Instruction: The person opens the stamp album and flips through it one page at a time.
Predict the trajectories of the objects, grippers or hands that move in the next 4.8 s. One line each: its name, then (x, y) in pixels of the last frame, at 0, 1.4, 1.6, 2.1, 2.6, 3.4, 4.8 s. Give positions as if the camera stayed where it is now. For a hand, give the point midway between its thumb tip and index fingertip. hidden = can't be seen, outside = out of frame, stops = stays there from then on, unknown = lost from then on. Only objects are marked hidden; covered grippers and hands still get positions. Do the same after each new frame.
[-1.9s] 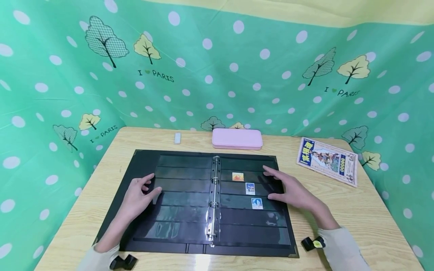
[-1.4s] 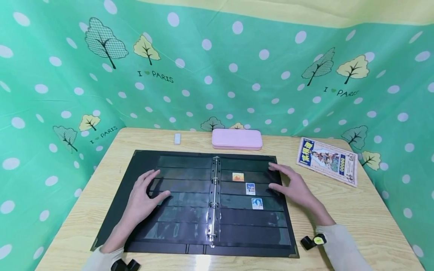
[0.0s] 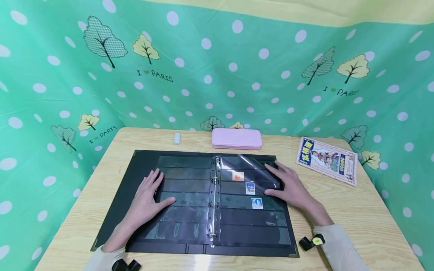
black plastic stamp album page: (252, 200) (252, 199) (252, 198) (251, 198) (247, 198) (236, 199) (201, 190)
right hand: (263, 179) (278, 169) (279, 167) (277, 167) (270, 173) (265, 176) (285, 163)

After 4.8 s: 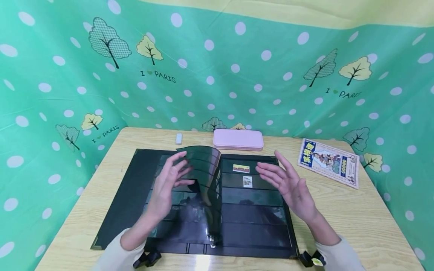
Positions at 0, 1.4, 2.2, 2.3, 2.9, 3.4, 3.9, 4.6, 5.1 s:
black plastic stamp album page: (202, 190) (190, 191) (184, 189) (182, 189) (177, 192) (176, 196) (177, 198) stops
left hand: (179, 160) (169, 166) (164, 158) (160, 159) (149, 164) (148, 174) (148, 178) (151, 183) (153, 185)
right hand: (286, 163) (264, 177) (261, 186) stops

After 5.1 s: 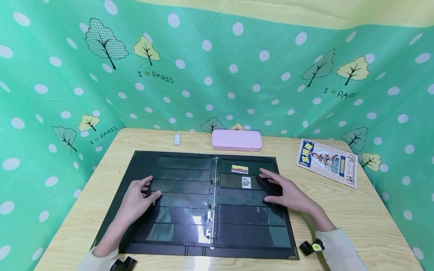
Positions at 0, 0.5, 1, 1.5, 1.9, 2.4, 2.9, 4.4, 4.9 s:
right hand: (261, 184) (261, 184) (262, 181) (262, 180) (261, 182) (261, 181) (262, 181) (272, 173) (280, 172)

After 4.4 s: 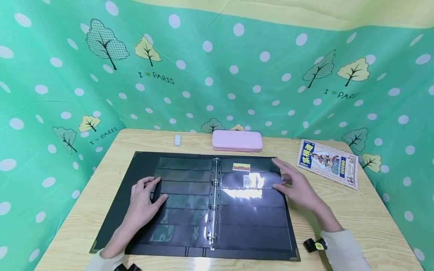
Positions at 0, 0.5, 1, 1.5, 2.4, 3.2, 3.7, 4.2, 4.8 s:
black plastic stamp album page: (252, 201) (253, 199) (253, 197) (251, 195) (235, 193) (219, 189) (208, 189) (195, 189) (190, 190)
left hand: (158, 188) (159, 188) (159, 188) (163, 187) (211, 181) (215, 176) (199, 178) (179, 177) (171, 171)
right hand: (272, 174) (281, 172) (279, 173) (277, 171) (269, 180) (241, 204) (245, 197) (263, 179) (266, 172)

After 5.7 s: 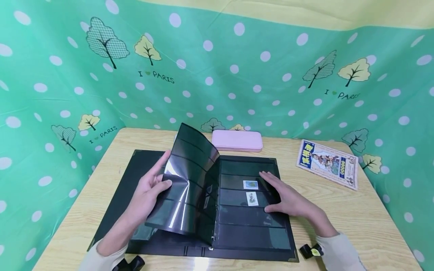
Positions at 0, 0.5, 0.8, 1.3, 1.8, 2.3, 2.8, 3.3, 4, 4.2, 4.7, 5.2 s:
black plastic stamp album page: (187, 187) (178, 194) (173, 200) (173, 200) (178, 200) stops
left hand: (167, 167) (148, 169) (143, 175) (142, 183) (149, 191) (158, 195) (162, 194) stops
right hand: (259, 192) (259, 192) (259, 192) (260, 192) (260, 192) (260, 190) (264, 179) (262, 184) (263, 184) (263, 183) (264, 180) (274, 173)

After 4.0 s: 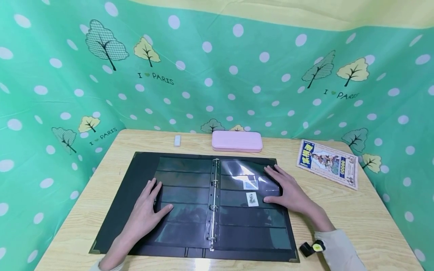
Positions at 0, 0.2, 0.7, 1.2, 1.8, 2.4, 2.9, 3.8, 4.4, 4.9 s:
black plastic stamp album page: (252, 202) (252, 202) (252, 202) (253, 202) (253, 202) (251, 197) (246, 194) (228, 191) (214, 189) (192, 189)
left hand: (162, 195) (162, 195) (162, 195) (162, 195) (162, 195) (166, 189) (188, 192) (214, 179) (204, 177) (173, 173)
right hand: (263, 184) (263, 183) (264, 180) (274, 173) (283, 180) (279, 177) (268, 179) (239, 204) (230, 211) (240, 196)

